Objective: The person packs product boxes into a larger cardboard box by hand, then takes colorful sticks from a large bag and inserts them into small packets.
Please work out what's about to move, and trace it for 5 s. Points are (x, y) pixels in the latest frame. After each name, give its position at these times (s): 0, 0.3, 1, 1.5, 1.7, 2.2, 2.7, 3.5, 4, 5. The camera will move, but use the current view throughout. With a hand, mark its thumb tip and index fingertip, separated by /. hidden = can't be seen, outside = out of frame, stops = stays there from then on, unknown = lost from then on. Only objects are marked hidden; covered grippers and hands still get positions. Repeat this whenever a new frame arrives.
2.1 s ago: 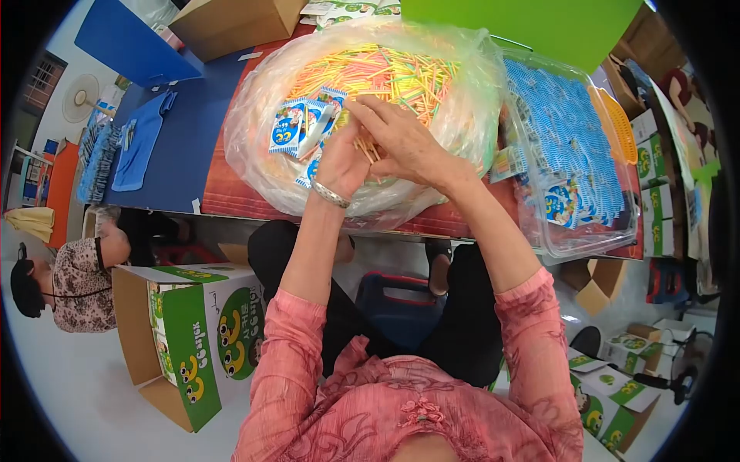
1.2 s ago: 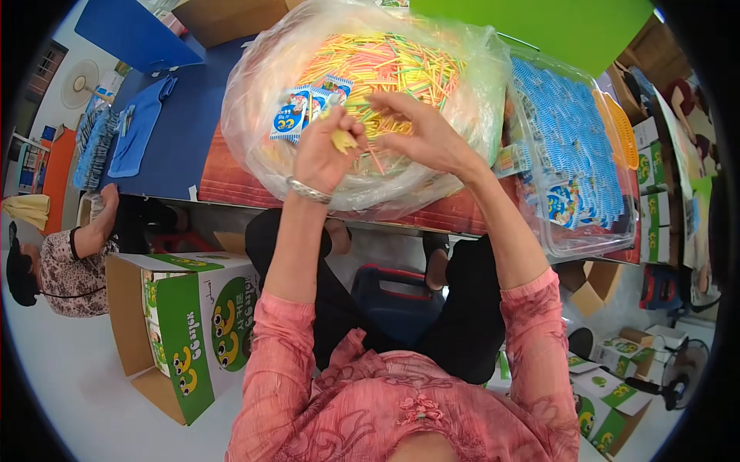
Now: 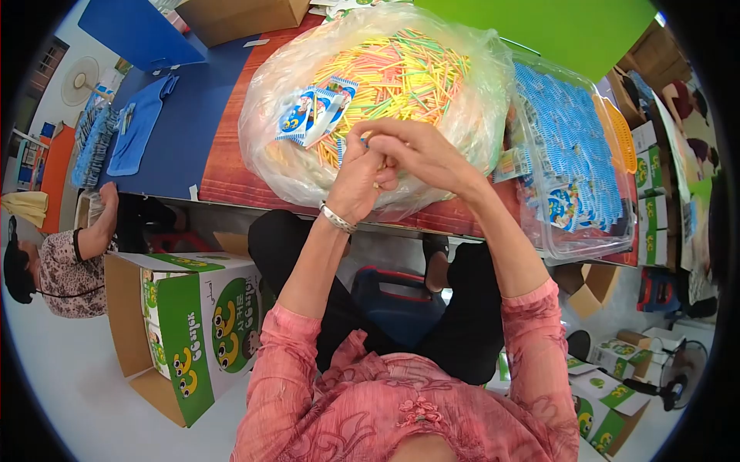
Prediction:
bunch of colorful sticks: (379, 159) (381, 142) (372, 127) (382, 120) (375, 121) (382, 117) (378, 127) (383, 146) (384, 153) (411, 100)
blue and white candy packet: (297, 117) (297, 117) (297, 117) (297, 117) (307, 107) (307, 109) (295, 108) (354, 114) (355, 123) (365, 145)
left hand: (385, 135)/(383, 126) (346, 108)/(378, 119) (296, 112)/(282, 112) (293, 111)/(280, 109) (295, 113)/(283, 108) (305, 118)/(288, 112) (293, 99)/(287, 99) (362, 121)/(353, 105) (342, 115)/(349, 119) (357, 128)/(364, 139)
right hand: (380, 142)/(365, 141) (380, 141)/(370, 138) (375, 135)/(373, 131) (377, 122)/(379, 115) (373, 122)/(375, 115) (380, 124)/(383, 118) (375, 131)/(377, 125) (380, 140)/(382, 140) (378, 144)/(382, 144) (419, 87)/(418, 86)

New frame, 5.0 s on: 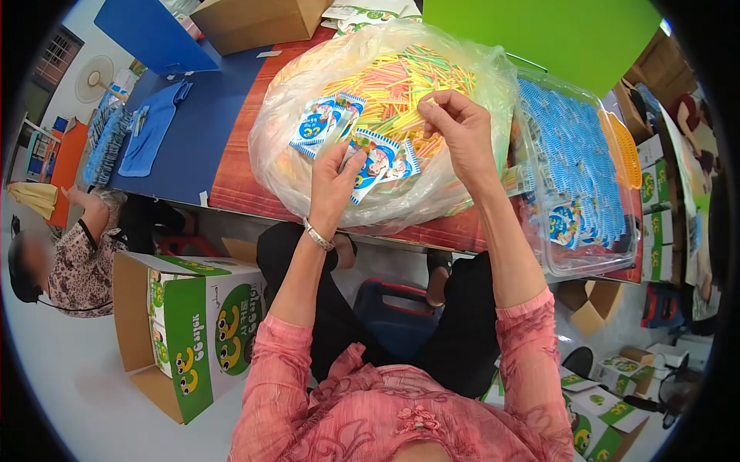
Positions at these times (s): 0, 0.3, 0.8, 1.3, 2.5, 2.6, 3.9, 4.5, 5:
bunch of colorful sticks: (414, 119) (400, 124) (396, 133) (403, 158) hidden hidden hidden hidden hidden
blue and white candy packet: (368, 163) (373, 168) (374, 178) (377, 191) (373, 168) (364, 166) (402, 235) (463, 235) (409, 206)
small printed card: hidden hidden hidden hidden hidden hidden (519, 178) (470, 234) hidden
left hand: (362, 145)/(368, 156) (363, 156)/(368, 164) (364, 165)/(379, 175) (366, 177)/(382, 183) (351, 165)/(356, 157) (338, 168)/(346, 162) (393, 220)/(404, 204) (452, 237)/(453, 224) (403, 198)/(403, 192)
right hand: (422, 107)/(421, 105) (409, 112)/(408, 109) (409, 117)/(403, 113) (403, 142)/(400, 142) (365, 168)/(366, 154) (358, 168)/(366, 160) (513, 183)/(517, 189) (469, 243)/(466, 226) (421, 215)/(425, 200)

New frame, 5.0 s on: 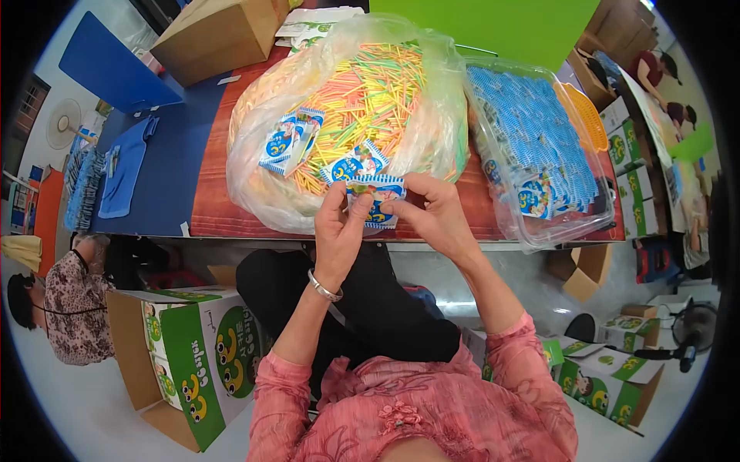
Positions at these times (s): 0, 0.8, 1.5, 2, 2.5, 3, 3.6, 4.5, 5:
blue and white candy packet: (376, 201) (432, 219) (394, 123) (401, 120) hidden hidden hidden (547, 189) (526, 187)
left hand: (369, 196)/(368, 190) (425, 221)/(420, 195) (451, 217)/(462, 185) (460, 292)/(447, 175) (535, 265)/(549, 229) (533, 263)/(545, 231) (562, 369)/(577, 269) (351, 211)/(351, 215) (345, 160)/(336, 143)
right hand: (388, 208)/(391, 195) (436, 214)/(433, 201) (397, 112)/(395, 100) (400, 113)/(401, 102) (527, 132)/(526, 122) (556, 196)/(565, 194) (544, 189)/(554, 189) (545, 186)/(550, 183) (512, 202)/(517, 202)

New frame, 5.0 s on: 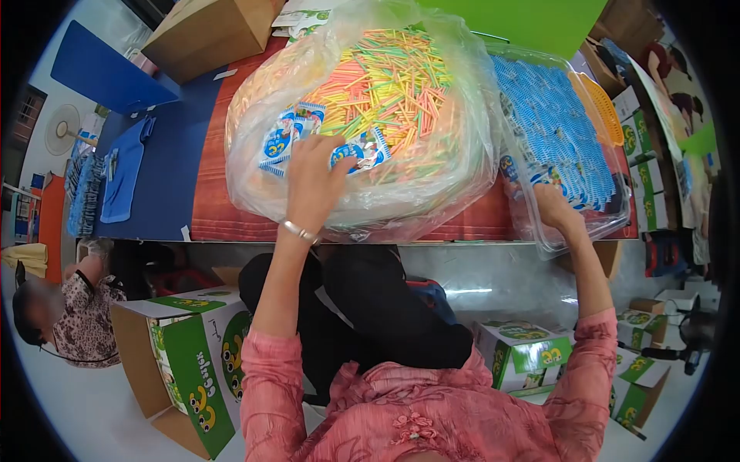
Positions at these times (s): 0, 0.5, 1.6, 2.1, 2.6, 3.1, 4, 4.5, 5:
blue and white candy packet: (358, 152) (354, 150) (329, 182) (346, 162) (315, 161) stops
bunch of colorful sticks: hidden hidden hidden (383, 124) (398, 99) (369, 153) (335, 134) (353, 140) (359, 152)
left hand: (349, 161)/(338, 142) (349, 148)/(336, 140) (320, 177)/(321, 175) (343, 165)/(331, 152) (355, 126)/(343, 112) (360, 116)/(376, 115) (324, 114)/(338, 115) (360, 128)/(367, 128) (364, 139)/(367, 133)
right hand: (529, 200)/(533, 200) (547, 172)/(552, 172) (397, 124)/(400, 124) (396, 136)/(394, 131) (395, 101)/(406, 103) (372, 145)/(366, 138) (381, 129)/(384, 124) (379, 152)/(354, 88) (359, 183)/(325, 123)

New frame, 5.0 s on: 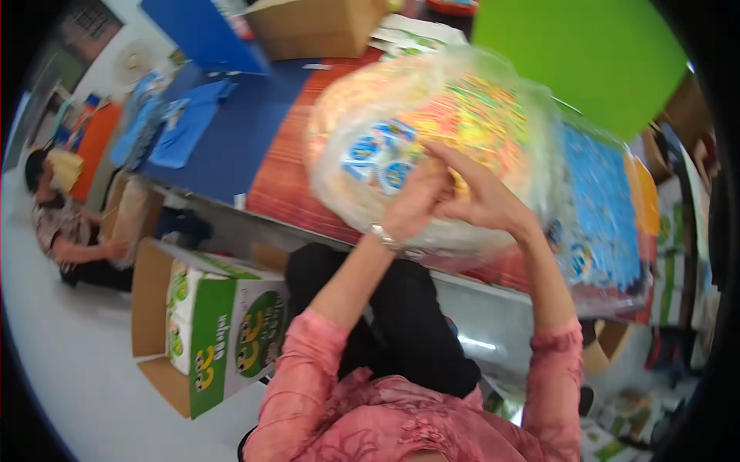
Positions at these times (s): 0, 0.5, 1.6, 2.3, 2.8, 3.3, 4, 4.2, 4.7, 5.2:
blue and white candy packet: (398, 174) (398, 174) (408, 174) (407, 182) (409, 173) (424, 191) (422, 209) (447, 211) (448, 192) (440, 200)
bunch of colorful sticks: (445, 182) (451, 188) (472, 170) (474, 175) (473, 167) (470, 174) (463, 188) hidden hidden hidden
left hand: (450, 172)/(453, 167) (463, 202)/(444, 150) (410, 183)/(397, 160) (404, 176)/(394, 168) (405, 160)/(407, 164) (423, 174)/(428, 181) (429, 191)/(435, 205) (446, 192)/(452, 197) (429, 172)/(441, 179) (432, 178)/(443, 182)
right hand: (441, 209)/(427, 149) (451, 192)/(445, 189) (467, 179)/(474, 176) (475, 178)/(479, 173) (474, 167)/(475, 161) (470, 174)/(477, 165) (473, 176)/(471, 178) (465, 176)/(466, 174) (448, 184)/(450, 162) (454, 186)/(455, 180)

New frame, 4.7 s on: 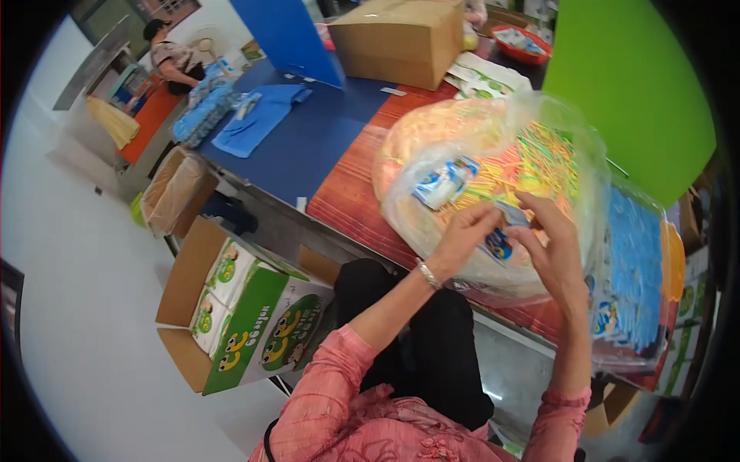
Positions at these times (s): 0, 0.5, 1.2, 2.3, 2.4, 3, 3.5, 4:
blue and white candy packet: (503, 234) (496, 241) (563, 224) (537, 220) (551, 216) stops
blue and white candy packet: (435, 185) (435, 185) (435, 185) (437, 174) (437, 174) (465, 232) (419, 277) (424, 255)
left hand: (495, 213)/(503, 222) (496, 219)/(504, 224) (459, 203)/(457, 189) (433, 180)/(424, 174) (428, 177)/(423, 173) (452, 240)/(442, 218) (414, 271)/(421, 277) (415, 249)/(420, 256)
right hand: (513, 227)/(518, 208) (514, 230)/(515, 224) (581, 218)/(581, 216) (542, 204)/(550, 189) (524, 211)/(529, 196) (472, 231)/(474, 236) (426, 267)/(434, 273) (472, 200)/(474, 199)

